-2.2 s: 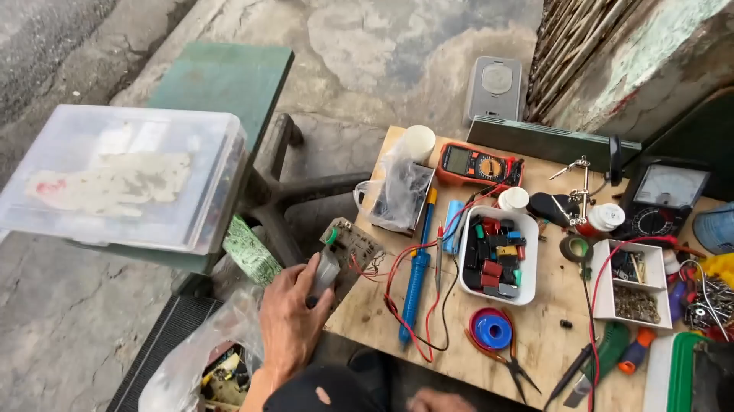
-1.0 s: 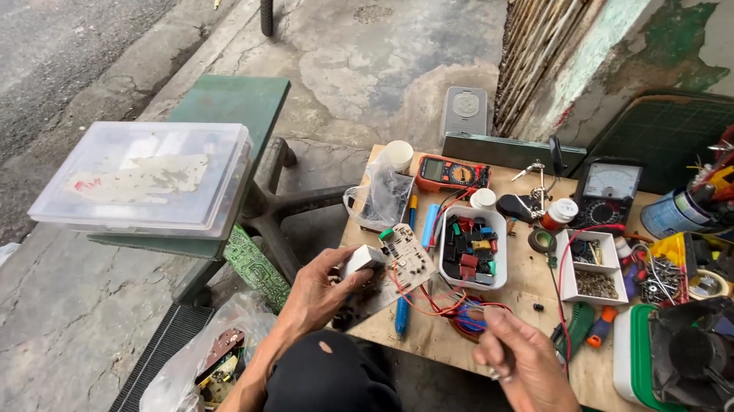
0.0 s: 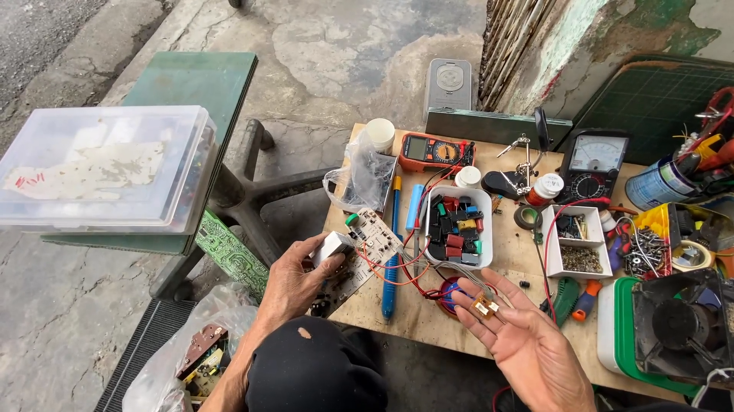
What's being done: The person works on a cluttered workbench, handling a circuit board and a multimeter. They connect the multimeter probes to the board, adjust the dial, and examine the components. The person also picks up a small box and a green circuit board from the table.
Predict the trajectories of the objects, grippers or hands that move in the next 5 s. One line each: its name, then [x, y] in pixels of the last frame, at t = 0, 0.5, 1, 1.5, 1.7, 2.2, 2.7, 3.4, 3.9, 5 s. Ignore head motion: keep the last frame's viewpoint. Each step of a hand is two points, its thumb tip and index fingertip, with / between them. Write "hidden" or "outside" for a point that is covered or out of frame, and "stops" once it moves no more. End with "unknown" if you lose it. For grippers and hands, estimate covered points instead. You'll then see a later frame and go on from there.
beige circuit board with heatsink and wires: [353, 259] [352, 260] [351, 260] [354, 257] [355, 257] [354, 258] [359, 255] [359, 271] [375, 288] [384, 297]
left hand: [338, 258]/[333, 238] [334, 260]/[329, 238] [333, 261]/[329, 238] [335, 260]/[331, 235] [334, 261]/[330, 235] [334, 262]/[331, 237] [339, 264]/[339, 234] [346, 266]/[346, 240] [355, 278]/[359, 244] [359, 276]/[373, 256]
right hand: [503, 309]/[480, 275] [493, 316]/[479, 277] [497, 315]/[484, 289] [500, 315]/[491, 290] [503, 313]/[498, 288] [505, 312]/[492, 288] [498, 315]/[483, 295] [403, 286]/[403, 267] [400, 243]/[403, 235] [425, 255]/[423, 252]

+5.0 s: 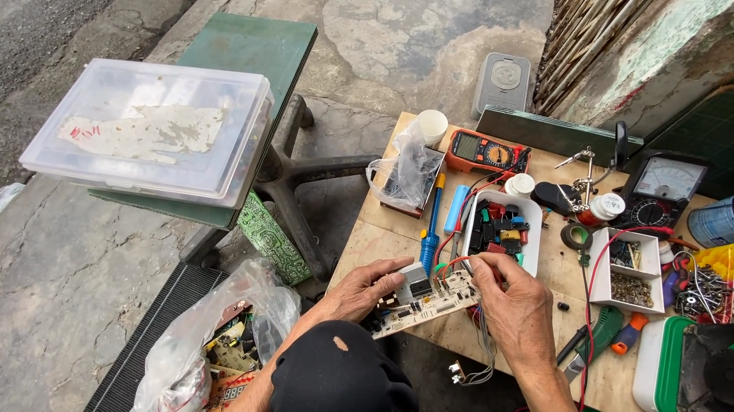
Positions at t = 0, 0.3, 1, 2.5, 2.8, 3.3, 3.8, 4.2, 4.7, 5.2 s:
beige circuit board with heatsink and wires: [422, 302] [422, 305] [425, 305] [371, 259] [391, 248] [388, 248] [386, 241] stops
red and black multimeter test leads: [456, 235] [456, 235] [456, 235] [456, 235] [456, 235] [456, 235] [456, 235] [498, 281] [466, 286] [461, 280]
left hand: [399, 277]/[413, 257] [400, 279]/[413, 260] [403, 286]/[412, 259] [364, 253]/[372, 235] [381, 241]/[388, 226] [416, 245]/[421, 226] [419, 242]/[417, 257] [479, 256]/[489, 260] [506, 292]/[517, 292] [475, 294]/[468, 300]
right hand: [474, 266]/[470, 262] [477, 266]/[472, 265] [478, 284]/[473, 282] [655, 408]/[658, 360] outside [639, 349]/[628, 322] [574, 309]/[575, 284] [606, 226]/[598, 213] [614, 255]/[606, 238] [605, 257]/[599, 242]

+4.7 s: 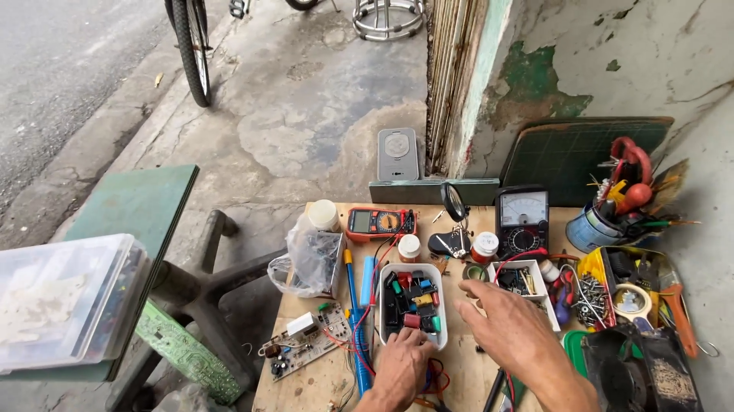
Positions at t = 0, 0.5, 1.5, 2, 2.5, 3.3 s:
orange digital multimeter: [381, 222] [381, 222] [386, 228] [360, 183] [368, 246] [320, 255]
red and black multimeter test leads: [369, 360] [366, 355] outside stops
left hand: [420, 351]/[433, 348] [393, 362]/[390, 369] [374, 250]/[380, 215] [343, 194]/[367, 167] [334, 253]/[383, 226] [318, 227]/[313, 225]
right hand: [458, 303]/[461, 285] [452, 306]/[456, 290] [408, 329]/[412, 312] [406, 326]/[406, 310] [368, 300]/[386, 265] outside

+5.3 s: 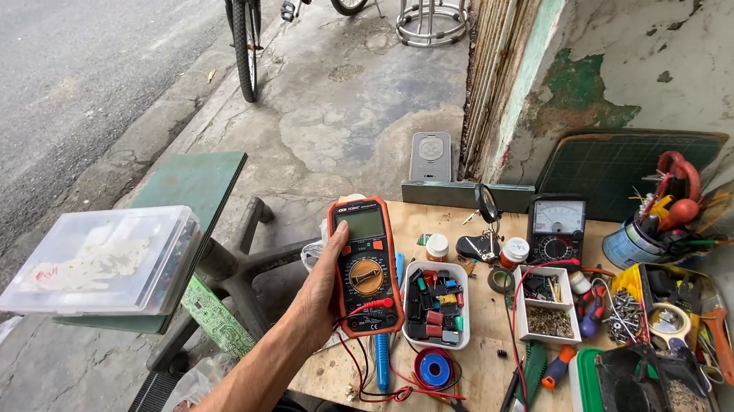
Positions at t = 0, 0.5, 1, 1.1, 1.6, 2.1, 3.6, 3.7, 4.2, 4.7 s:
orange digital multimeter: [365, 267] [415, 300] [462, 321] [472, 325] [490, 320] [487, 280] [489, 282] [501, 286] [526, 304] [516, 317]
left hand: [345, 224]/[370, 235] [402, 247]/[424, 261] [452, 269]/[468, 274] [459, 270]/[479, 279] [480, 257]/[507, 283] [475, 305]/[474, 285] [469, 301]/[463, 310] [477, 305]/[469, 317] [497, 325]/[491, 333] [483, 288]/[478, 277]

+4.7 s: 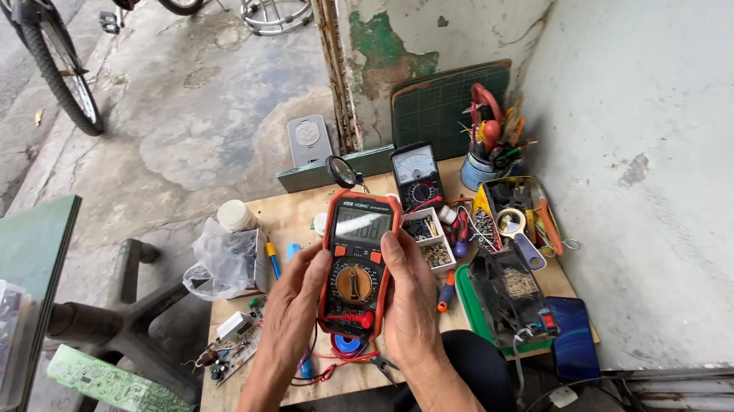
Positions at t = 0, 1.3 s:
orange digital multimeter: [358, 265] [254, 225]
left hand: [313, 251]/[327, 241] [244, 226]/[256, 216]
right hand: [392, 237]/[381, 229] [306, 263]/[316, 232]

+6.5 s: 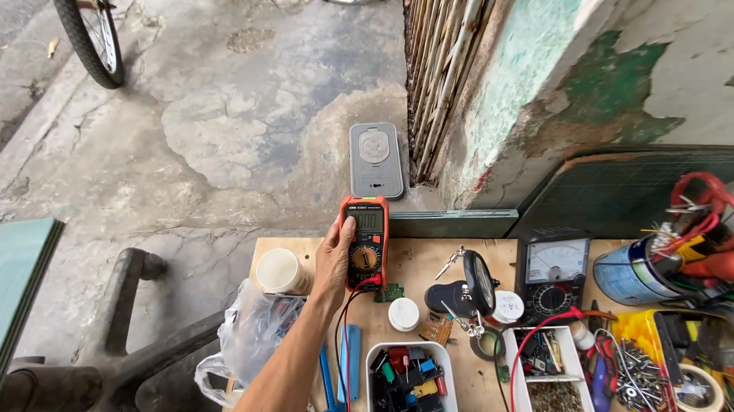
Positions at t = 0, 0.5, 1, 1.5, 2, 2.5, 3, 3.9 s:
red and black multimeter test leads: [343, 349] [343, 349] outside outside outside outside outside [510, 401]
left hand: [358, 219]/[350, 209] [348, 234]/[332, 221] outside outside outside outside outside outside

